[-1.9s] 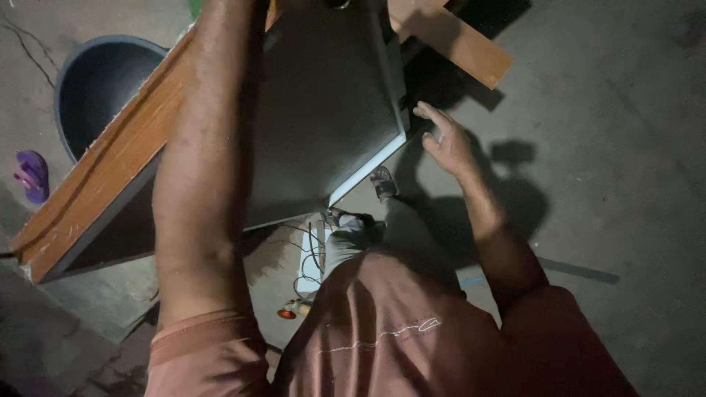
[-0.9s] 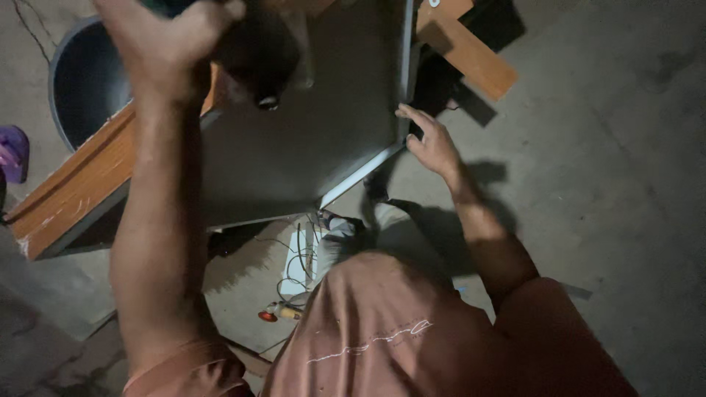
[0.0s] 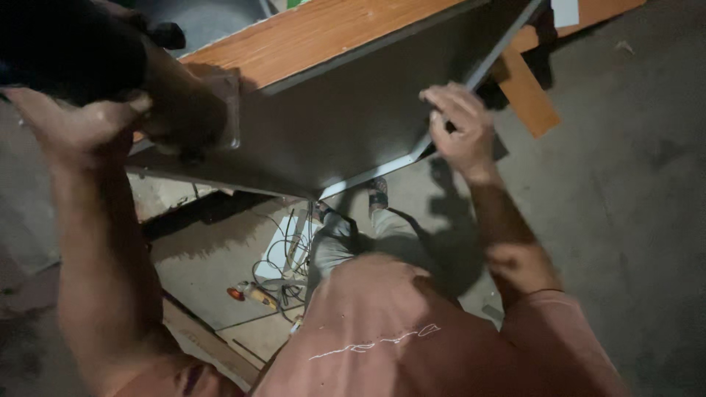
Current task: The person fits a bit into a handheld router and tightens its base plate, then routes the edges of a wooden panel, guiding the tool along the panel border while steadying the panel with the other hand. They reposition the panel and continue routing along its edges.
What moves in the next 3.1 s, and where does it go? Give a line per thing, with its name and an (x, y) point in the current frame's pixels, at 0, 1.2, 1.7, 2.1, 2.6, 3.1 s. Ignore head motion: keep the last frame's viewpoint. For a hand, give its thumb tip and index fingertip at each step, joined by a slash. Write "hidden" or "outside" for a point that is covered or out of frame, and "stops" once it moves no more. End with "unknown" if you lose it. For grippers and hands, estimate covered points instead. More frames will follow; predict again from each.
blue handheld router: (121, 75) (94, 118) (203, 75) (166, 95) (116, 121) hidden
left hand: (153, 106)/(108, 35) (82, 111)/(58, 79) (204, 60)/(182, 39) unknown
right hand: (432, 110)/(425, 89) (388, 30)/(384, 4) (399, 21)/outside outside outside outside

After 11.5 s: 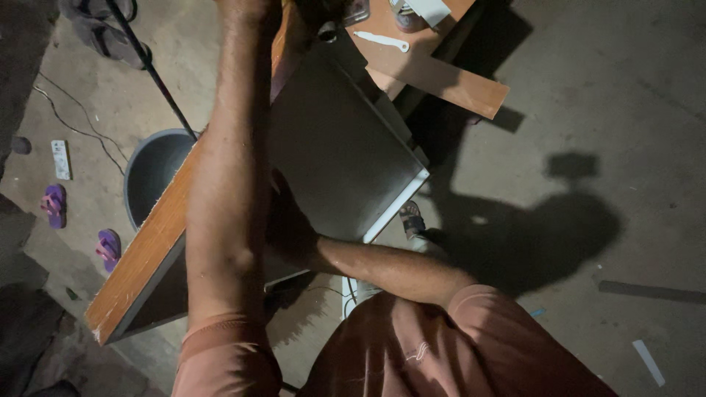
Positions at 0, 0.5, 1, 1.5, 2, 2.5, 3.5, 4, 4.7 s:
blue handheld router: hidden hidden (243, 89) (105, 214) (68, 309) outside outside outside outside
right hand: (252, 221)/(241, 189) (247, 221)/(237, 191) (294, 301)/(279, 280) (284, 295)/(273, 279) (241, 184)/(220, 168) (250, 128)/(230, 114) (239, 134)/(223, 115) outside outside

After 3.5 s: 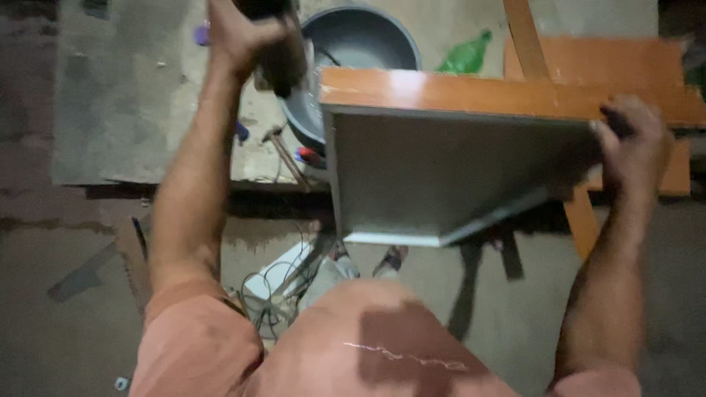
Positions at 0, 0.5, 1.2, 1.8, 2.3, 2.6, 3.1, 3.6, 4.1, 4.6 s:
blue handheld router: (276, 39) (257, 171) (248, 211) (258, 215) (253, 213) (262, 211) (267, 220) (183, 192) (176, 140) (187, 140)
left hand: (290, 31)/outside (278, 204)/(239, 161) (278, 237)/(254, 202) (287, 242)/(277, 210) (279, 241)/(275, 208) (283, 242)/(275, 202) (285, 244)/(266, 209) (193, 203)/(198, 188) (195, 140)/(201, 138) (194, 141)/(196, 126)
right hand: (597, 131)/(611, 113) (259, 190)/(254, 150) (265, 210)/(264, 177) (265, 221)/(259, 186) (269, 225)/(266, 174) (277, 209)/(278, 175) (292, 196)/(293, 169) (337, 94)/(322, 55) (318, 82)/(324, 46) (305, 75)/(317, 57)

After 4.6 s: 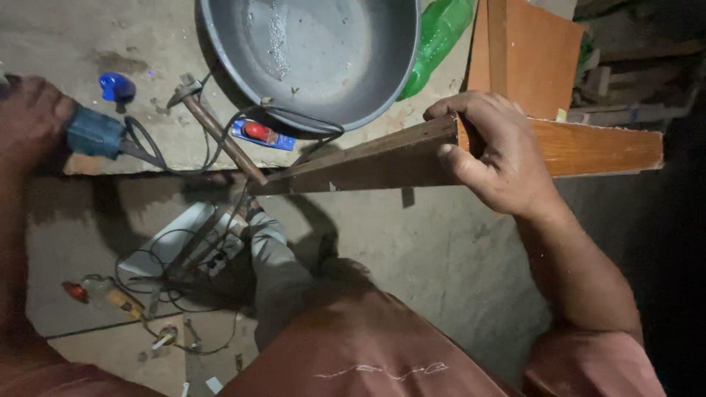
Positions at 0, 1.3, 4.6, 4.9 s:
blue handheld router: (61, 124) (57, 64) stops
left hand: (71, 120)/(69, 94) (91, 132)/(78, 111) (426, 309)/(412, 298) (432, 314)/(419, 302)
right hand: (446, 153)/(441, 114) (423, 108)/(421, 83) (667, 176)/(662, 137) (659, 178)/(659, 142)

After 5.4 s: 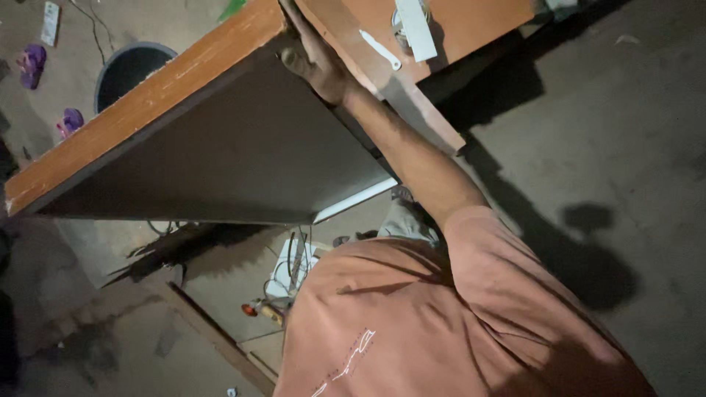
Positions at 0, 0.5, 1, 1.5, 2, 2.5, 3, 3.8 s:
left hand: (324, 302)/(316, 289) (324, 302)/(315, 285) (323, 293)/(315, 277) (327, 298)/(318, 280) (325, 295)/(316, 275) (322, 288)/(313, 269) (318, 283)/(308, 264) (292, 250)/(306, 252)
right hand: (281, 58)/outside (297, 94)/(308, 50) (303, 103)/(319, 59) (317, 85)/(315, 57) (322, 89)/(325, 56) (320, 96)/(328, 66) (313, 110)/(317, 86) (299, 111)/(317, 86)

